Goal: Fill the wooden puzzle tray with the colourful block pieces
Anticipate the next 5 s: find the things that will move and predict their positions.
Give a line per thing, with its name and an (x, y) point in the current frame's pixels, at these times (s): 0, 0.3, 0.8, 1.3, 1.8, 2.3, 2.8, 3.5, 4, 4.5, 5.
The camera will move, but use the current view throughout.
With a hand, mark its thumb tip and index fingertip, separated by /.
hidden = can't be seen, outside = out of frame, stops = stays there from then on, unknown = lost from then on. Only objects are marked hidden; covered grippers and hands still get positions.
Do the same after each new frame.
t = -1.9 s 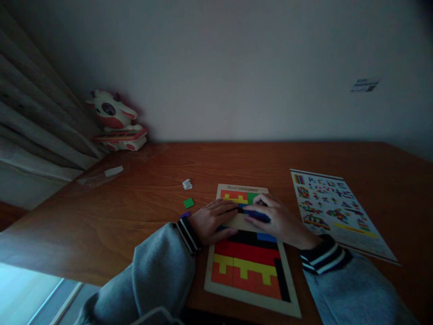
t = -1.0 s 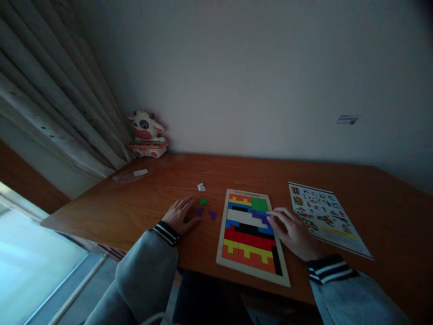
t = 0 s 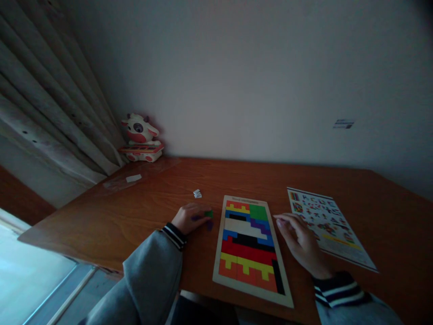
green square block: (209, 214) (226, 221) stops
purple block piece: (197, 218) (197, 218) (197, 218) (197, 218) (190, 218) (219, 206) (251, 211) (258, 228) (260, 229) stops
left hand: (209, 218)/(211, 211) (227, 227)/(228, 220) (230, 229)/(233, 225) (202, 224)/(207, 213) (197, 223)/(201, 216) (218, 208)/(222, 204) (248, 212)/(248, 211) (250, 224)/(253, 225) (253, 234)/(258, 230) (238, 219)/(244, 214) (183, 231)/(189, 217)
right hand: (280, 225)/(275, 219) (280, 225)/(274, 220) (279, 228)/(273, 222) (277, 231)/(272, 226) (248, 224)/(243, 220) (257, 206)/(254, 203) (256, 211)/(254, 210) (266, 239)/(261, 236) (266, 242)/(258, 236) (269, 236)/(263, 231) (268, 233)/(263, 229)

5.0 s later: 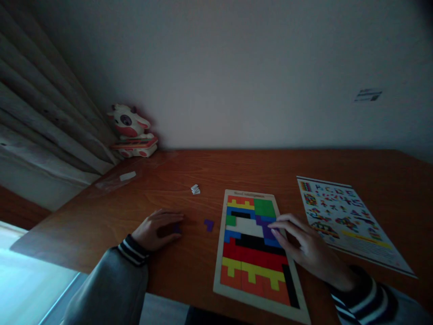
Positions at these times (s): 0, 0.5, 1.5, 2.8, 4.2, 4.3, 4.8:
purple block piece: (209, 225) (210, 224) (262, 195) (262, 196) (239, 221) stops
purple block piece: (177, 228) (177, 224) (236, 205) (256, 221) hidden hidden hidden
left hand: (179, 234)/(185, 218) (180, 231)/(184, 216) (238, 211)/(238, 204) (249, 225)/(253, 216) (234, 224)/(237, 219) (235, 226)/(237, 223) (238, 236)/(242, 225)
right hand: (276, 234)/(270, 230) (209, 234)/(210, 223) (267, 200)/(268, 203) (266, 202)/(264, 199) (245, 225)/(240, 219) (245, 225)/(240, 216) (251, 217)/(247, 216)

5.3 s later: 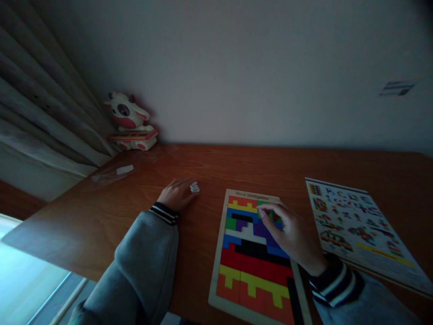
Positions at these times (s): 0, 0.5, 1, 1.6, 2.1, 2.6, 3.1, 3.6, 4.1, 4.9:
small white block: (196, 190) (202, 196) (208, 201) (219, 208) (216, 207) (213, 207) (233, 228) (227, 231) (231, 231) (231, 231)
small white block: (194, 187) (201, 193) (208, 199) (205, 190) (203, 182) (198, 179) (205, 182) (214, 189) (237, 208) (239, 210)
small white block: (194, 184) (200, 190) (207, 197) (205, 187) (202, 177) (198, 175) (207, 178) (216, 186) (245, 209) (253, 216)
left hand: (198, 193)/(197, 182) (197, 192)/(201, 191) (209, 202)/(213, 198) (216, 211)/(223, 207) (204, 182)/(202, 179) (198, 179)/(197, 176) (205, 181)/(204, 179) (215, 189)/(214, 185) (243, 216)/(240, 208) (240, 217)/(238, 210)
right hand: (262, 213)/(259, 211) (264, 213)/(261, 208) (267, 208)/(264, 206) (270, 207)/(266, 205) (223, 211)/(223, 209) (213, 204)/(216, 206) (239, 231)/(237, 234) (231, 243)/(226, 233) (248, 217)/(247, 216) (258, 221)/(254, 217)

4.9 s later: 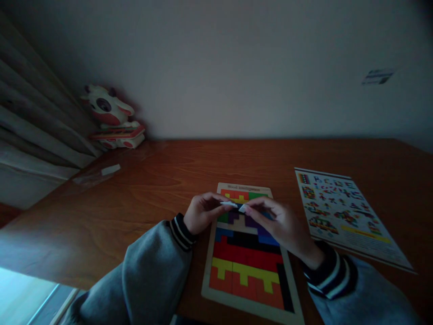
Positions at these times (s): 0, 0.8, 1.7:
small white block: (229, 204) (236, 228) (237, 226)
small white block: (243, 209) (250, 229) (246, 226)
left hand: (231, 211)/(229, 204) (230, 231)/(238, 239) (233, 225)/(240, 225)
right hand: (248, 213)/(244, 210) (252, 237)/(248, 234) (251, 230)/(246, 227)

